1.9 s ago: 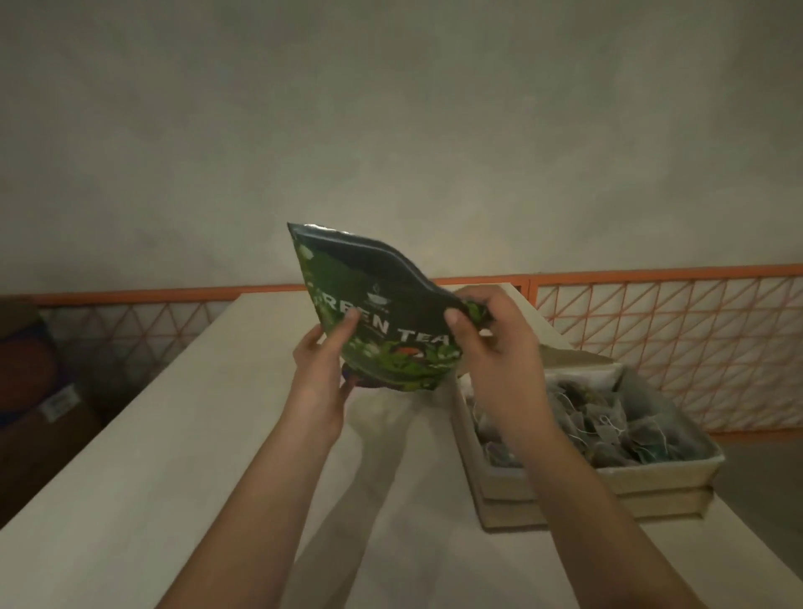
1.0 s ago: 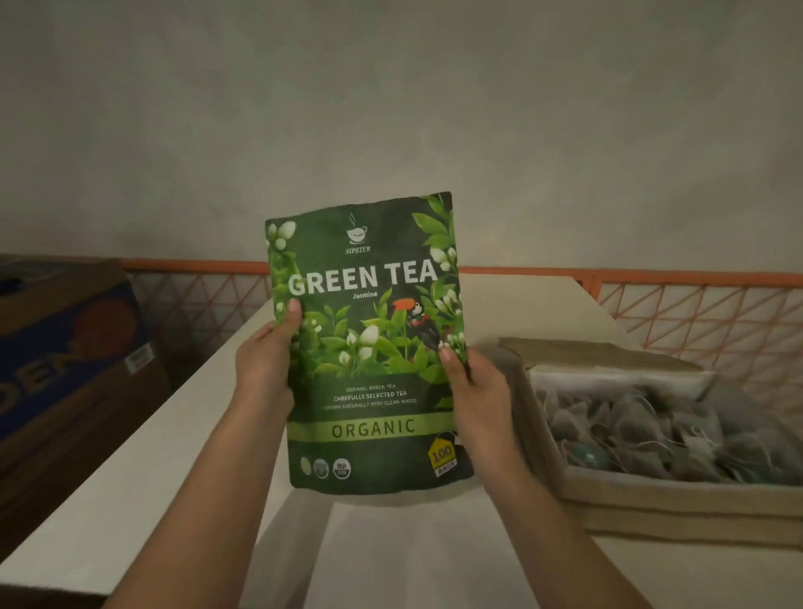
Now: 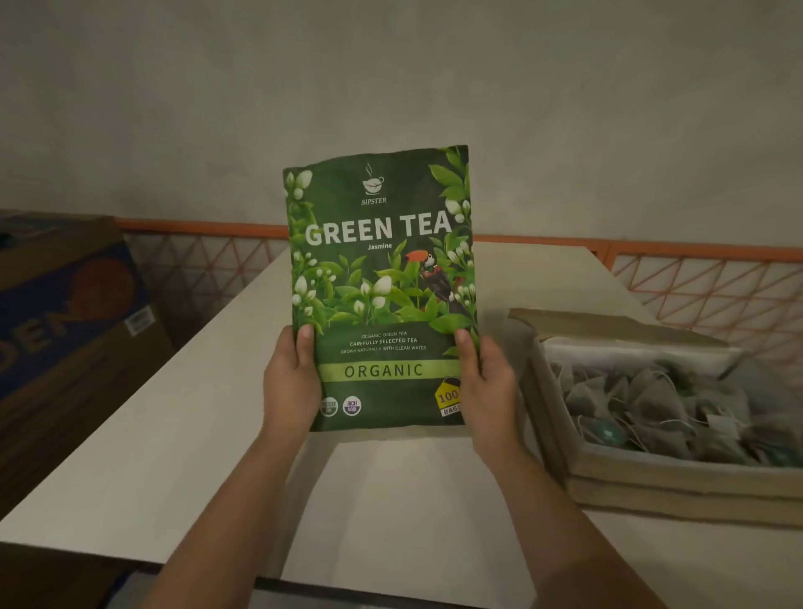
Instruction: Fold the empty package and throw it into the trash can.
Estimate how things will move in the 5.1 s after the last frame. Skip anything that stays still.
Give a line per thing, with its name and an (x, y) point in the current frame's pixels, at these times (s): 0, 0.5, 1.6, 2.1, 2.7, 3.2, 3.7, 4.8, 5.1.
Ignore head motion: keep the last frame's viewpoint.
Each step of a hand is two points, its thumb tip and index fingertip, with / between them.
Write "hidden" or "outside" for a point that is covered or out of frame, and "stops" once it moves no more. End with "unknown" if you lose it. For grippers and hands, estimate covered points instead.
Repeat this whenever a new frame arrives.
green tea pouch: (381, 291) (375, 355) (375, 360) (406, 339) (374, 370) (381, 331) (379, 278) (507, 142) (531, 145)
left hand: (301, 325)/(315, 340) (324, 351)/(328, 344) (312, 357)/(297, 338) (378, 379)/(363, 342) (357, 366)/(352, 353) (340, 343)/(350, 334) (328, 288)/(357, 282) (480, 207)/(464, 211) (518, 139)/(509, 180)
right hand: (462, 334)/(452, 347) (440, 351)/(433, 339) (477, 323)/(438, 323) (419, 344)/(434, 326) (410, 345)/(401, 341) (426, 340)/(414, 321) (444, 274)/(431, 259) (524, 166)/(521, 175) (565, 154)/(540, 183)

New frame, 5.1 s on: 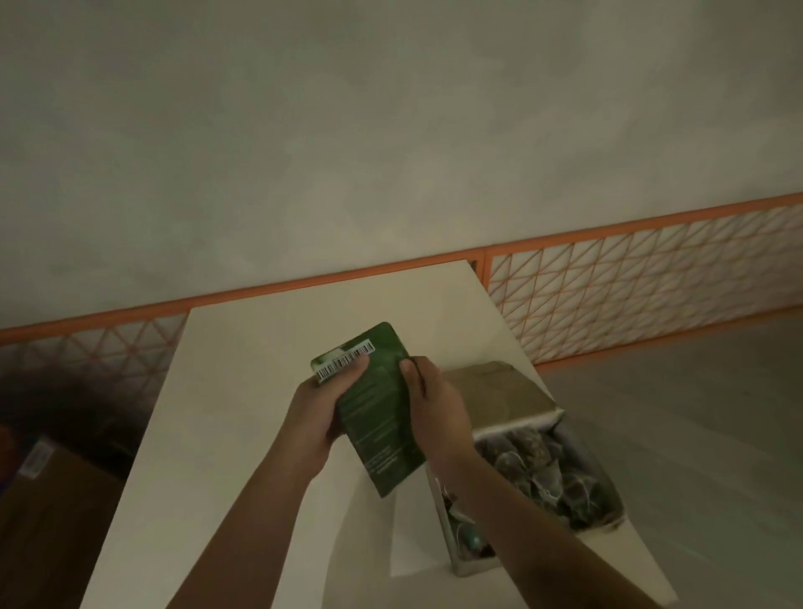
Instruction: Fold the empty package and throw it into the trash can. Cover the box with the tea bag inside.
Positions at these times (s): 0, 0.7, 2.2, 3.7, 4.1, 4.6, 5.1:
green tea pouch: (376, 406) (510, 372) (625, 524) (576, 546) stops
ribbed cardboard box of tea bags: (529, 467) (529, 467) (529, 467) (529, 467) (529, 467) (510, 471) (495, 479)
left hand: (369, 361)/(373, 362) (531, 335)/(521, 342) (642, 510)/(612, 503) (643, 455)/(625, 449) (635, 433)/(628, 424) (488, 479)/(466, 466) (429, 426)/(432, 432)
right hand: (410, 357)/(397, 372) (606, 374)/(593, 363) (709, 495)/(714, 495) (659, 439)/(651, 449) (668, 407)/(643, 410) (582, 421)/(569, 417) (544, 401)/(540, 414)

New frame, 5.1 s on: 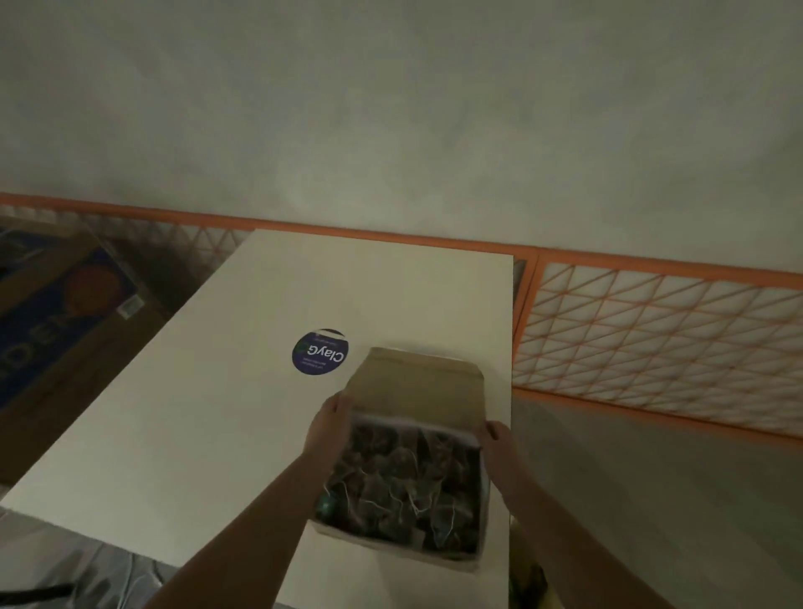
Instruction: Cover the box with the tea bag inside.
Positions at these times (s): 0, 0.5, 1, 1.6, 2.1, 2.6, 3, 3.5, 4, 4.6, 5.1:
ribbed cardboard box of tea bags: (404, 471) (406, 470) (397, 492) (403, 481) (394, 471) (360, 353) (354, 305) (358, 278) (367, 255) (367, 248) (367, 247)
left hand: (346, 392)/(356, 400) (330, 382)/(347, 386) (306, 435)/(312, 415) (316, 514)/(301, 493) (308, 520)/(324, 502) (285, 373)/(299, 360) (292, 309)/(302, 302) (312, 275)/(315, 277) (323, 248)/(311, 242) (324, 243)/(312, 236) (324, 245)/(322, 244)
right hand: (476, 420)/(468, 431) (476, 426)/(473, 430) (476, 472)/(466, 475) (460, 552)/(481, 515) (458, 549)/(470, 503) (397, 399)/(398, 371) (380, 322)/(386, 309) (387, 296)/(401, 272) (398, 265)/(405, 245) (398, 257)/(406, 237) (397, 261)/(405, 237)

